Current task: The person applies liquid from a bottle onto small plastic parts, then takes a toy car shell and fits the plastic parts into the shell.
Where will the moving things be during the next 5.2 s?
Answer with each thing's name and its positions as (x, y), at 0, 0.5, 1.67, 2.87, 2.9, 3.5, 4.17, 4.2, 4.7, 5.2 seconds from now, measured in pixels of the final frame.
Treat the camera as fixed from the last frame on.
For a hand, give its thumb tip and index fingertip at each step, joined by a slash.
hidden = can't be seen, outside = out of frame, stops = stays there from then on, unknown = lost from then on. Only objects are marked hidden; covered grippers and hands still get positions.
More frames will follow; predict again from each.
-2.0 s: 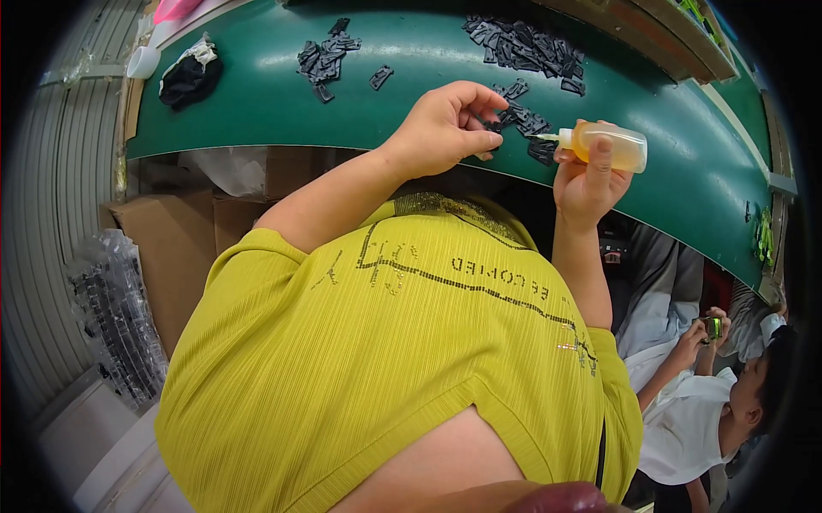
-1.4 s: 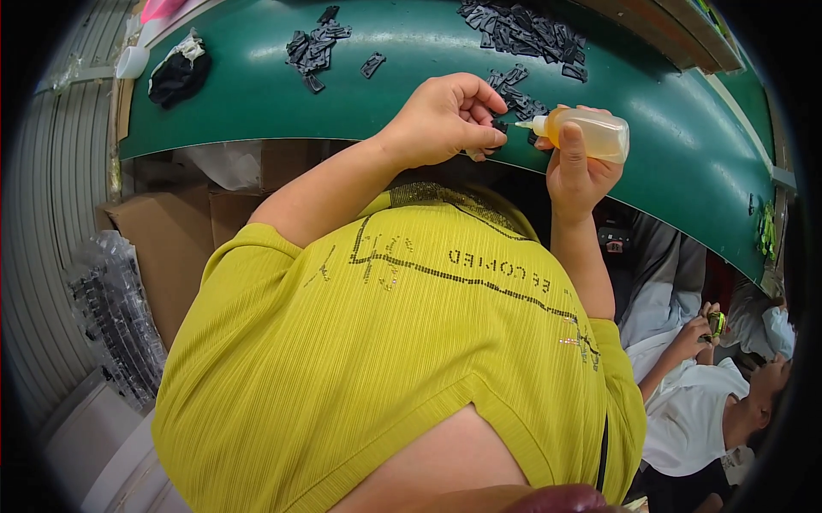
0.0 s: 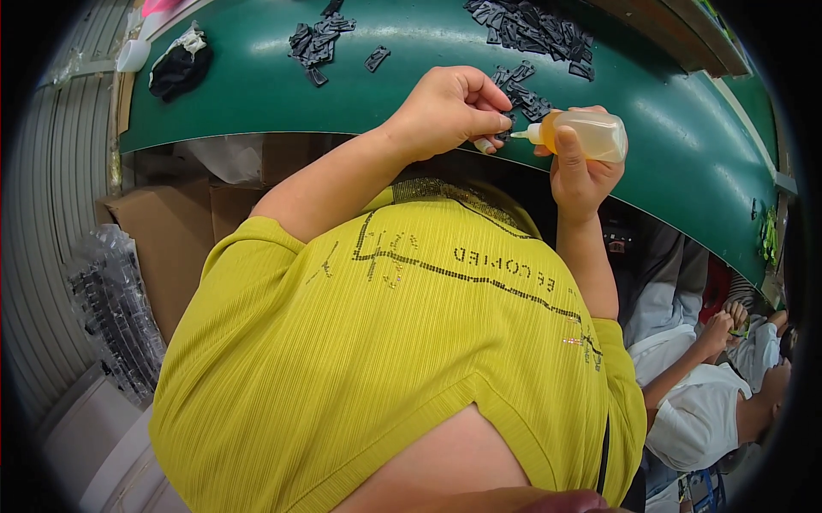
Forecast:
small squeeze bottle of amber liquid: (582, 135) (615, 131) (613, 125) (598, 138) (597, 138) (601, 143) (595, 137) (603, 134) (614, 138) (637, 143)
small black plastic part: (503, 128) (511, 99) hidden hidden hidden hidden hidden hidden hidden hidden
small black plastic part: (376, 58) (376, 58) (376, 58) (376, 58) (376, 58) (376, 58) (376, 58) (376, 58) (376, 58) (423, 37)
left hand: (508, 121)/(505, 109) (502, 104)/(501, 92) (339, 6)/(321, 9) (509, 126)/(509, 118) (509, 126)/(509, 118) (512, 120)/(511, 116) (511, 115)/(508, 114) (512, 116)/(509, 113) (397, 54)/(377, 41) (428, 47)/(427, 36)
right hand: (566, 126)/(574, 117) (629, 130)/(613, 110) (622, 125)/(607, 104) (587, 127)/(588, 121) (586, 126)/(588, 120) (592, 135)/(593, 122) (584, 127)/(588, 116) (593, 127)/(596, 116) (614, 133)/(610, 116) (643, 140)/(635, 127)

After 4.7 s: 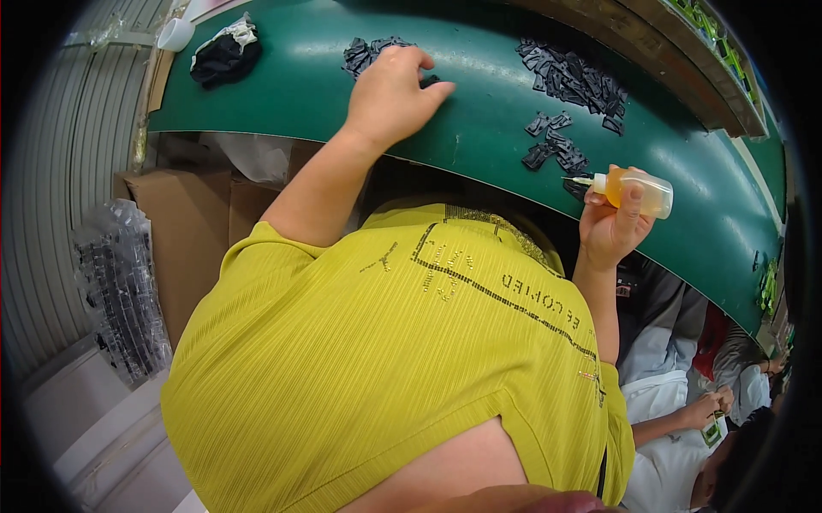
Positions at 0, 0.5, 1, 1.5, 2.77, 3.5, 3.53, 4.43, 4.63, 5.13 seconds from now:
small squeeze bottle of amber liquid: (636, 192) (655, 197) (684, 227) (678, 219) (641, 201) (635, 206) (633, 207) (683, 239) (694, 257) (692, 259)
small black plastic part: (429, 82) (477, 72) (491, 68) (547, 121) (562, 174) (558, 177) (559, 175) (580, 140) (597, 120) (664, 191)
left hand: (448, 83)/(430, 68) (479, 82)/(478, 71) (490, 73)/(487, 62) (544, 118)/(543, 103) (563, 178)/(562, 166) (562, 177)/(561, 165) unknown
right hand: (637, 188)/(635, 171) (661, 195)/(655, 182) (695, 229)/(684, 214) (688, 218)/(679, 201) (637, 191)/(638, 183) (630, 198)/(636, 188) (628, 198)/(635, 188) (688, 238)/(686, 231) (699, 256)/(694, 242) (704, 266)/(695, 244)

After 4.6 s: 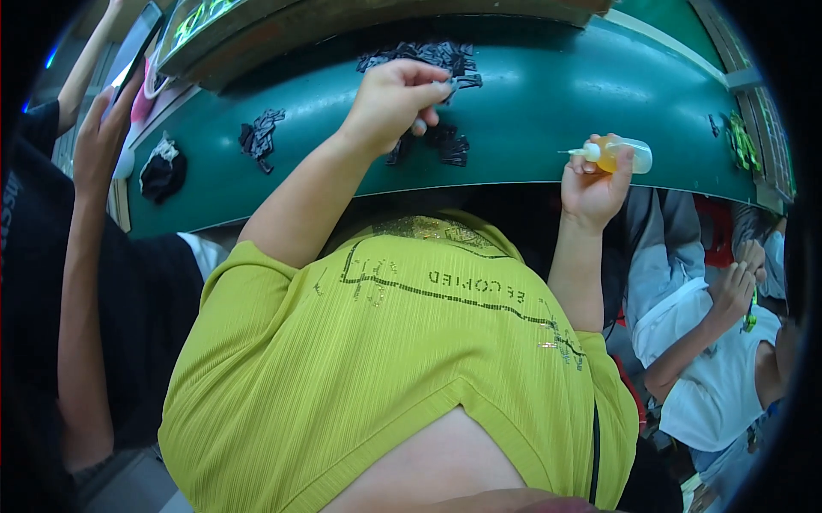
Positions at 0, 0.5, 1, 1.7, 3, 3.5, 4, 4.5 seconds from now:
small squeeze bottle of amber liquid: (620, 155) (621, 158) (619, 151) (618, 154) (589, 140) (595, 142) (577, 145) (610, 145)
small black plastic part: (448, 90) (559, 113) stops
left hand: (453, 90)/(449, 80) (542, 117)/(541, 100) (457, 94)/(455, 85) (510, 129)/(491, 121) (510, 132)/(511, 123) (509, 129)/(509, 123) (513, 130)/(512, 124) (518, 119)/(519, 114)
right hand: (625, 151)/(613, 141) (637, 157)/(616, 143) (634, 149)/(615, 139) (625, 147)/(614, 140) (581, 132)/(586, 128) (588, 135)/(591, 131) (566, 138)/(573, 130) (610, 138)/(608, 133)

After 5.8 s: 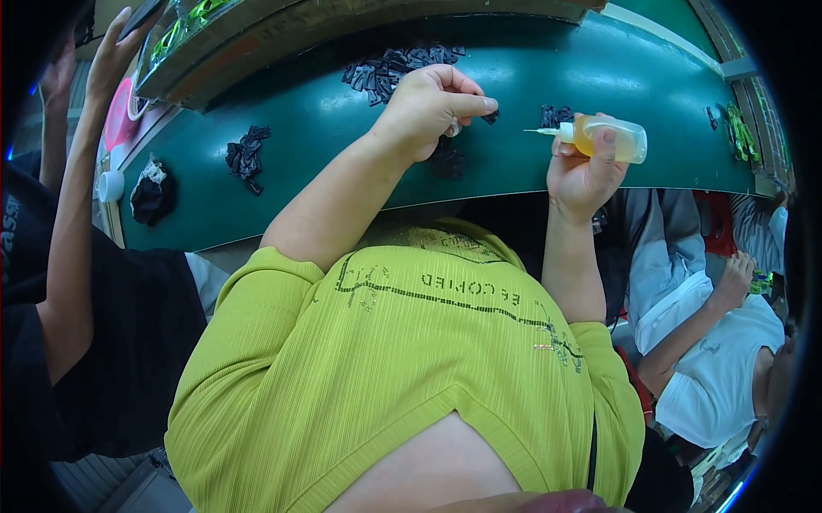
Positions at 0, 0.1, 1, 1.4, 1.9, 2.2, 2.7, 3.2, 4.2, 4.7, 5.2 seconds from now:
small squeeze bottle of amber liquid: (608, 137) (602, 134) (580, 131) (577, 128) (575, 134) (574, 136) (633, 144) (631, 154) (599, 139) (594, 136) (589, 144)
small black plastic part: (491, 114) (491, 118) (496, 124) (498, 126) (501, 128) (502, 131) hidden hidden hidden hidden hidden
left hand: (488, 103)/(481, 95) (491, 108)/(484, 100) (498, 124)/(502, 117) (499, 125)/(503, 119) (504, 119)/(509, 115) (507, 122)/(510, 118) (533, 110)/(531, 98) (468, 38)/(454, 33) (514, 130)/(516, 120) (514, 129)/(516, 121) (516, 118)/(516, 116)
right hand: (608, 133)/(604, 122) (601, 129)/(599, 117) (566, 119)/(571, 116) (564, 117)/(569, 113) (563, 126)/(568, 119) (561, 125)/(566, 120) (634, 138)/(631, 133) (633, 150)/(629, 141) (589, 126)/(585, 123) (583, 124)/(586, 120) (583, 135)/(586, 127)

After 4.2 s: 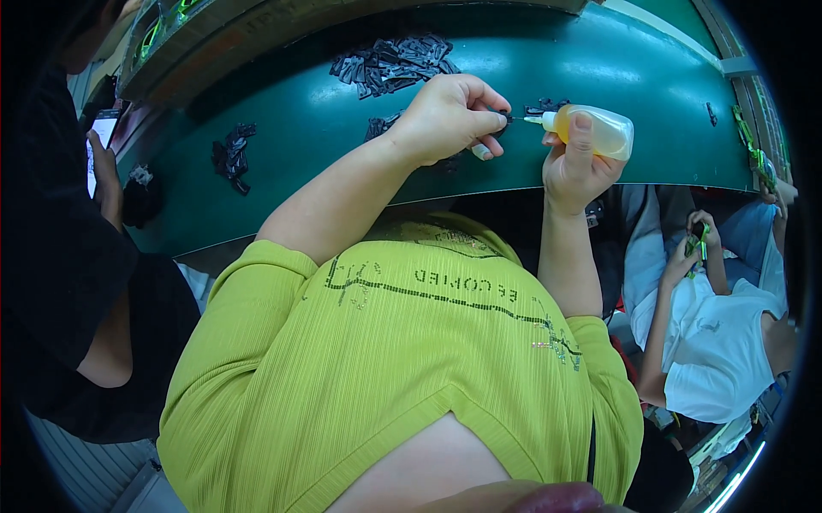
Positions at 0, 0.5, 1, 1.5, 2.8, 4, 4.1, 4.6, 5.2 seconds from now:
small squeeze bottle of amber liquid: (592, 131) (587, 128) (582, 135) (572, 130) (604, 132) (593, 126) (593, 126) (583, 119) (588, 124)
left hand: (506, 122)/(507, 112) (505, 121)/(507, 113) (507, 110)/(507, 108) (505, 110)/(502, 110) (443, 41)/(428, 38) (494, 111)/(497, 97) (491, 110)/(493, 99) (494, 110)/(499, 100) (497, 104)/(498, 99)
right hand: (582, 118)/(578, 114) (576, 115)/(578, 112) (576, 127)/(579, 118) (564, 120)/(565, 114) (606, 128)/(602, 122) (587, 119)/(593, 111) (584, 117)/(589, 109) (567, 106)/(578, 105) (580, 114)/(583, 109)

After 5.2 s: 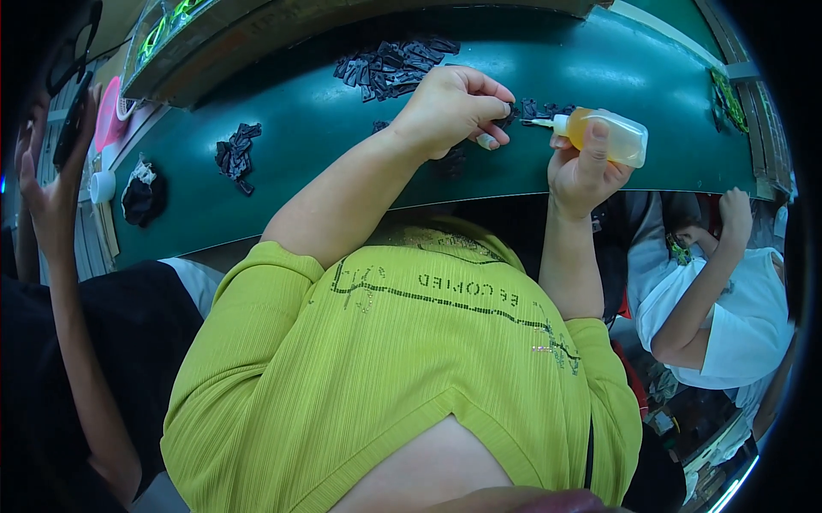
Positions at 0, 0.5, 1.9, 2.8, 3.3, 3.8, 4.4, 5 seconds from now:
small squeeze bottle of amber liquid: (605, 135) (590, 129) (691, 54) outside hidden hidden hidden hidden
right hand: (598, 124)/(600, 118) (577, 117)/(577, 111) (692, 57)/(689, 45) outside (658, 5)/(668, 7) (514, 109)/(525, 76) (582, 99)/(586, 88) (539, 122)/(539, 115)

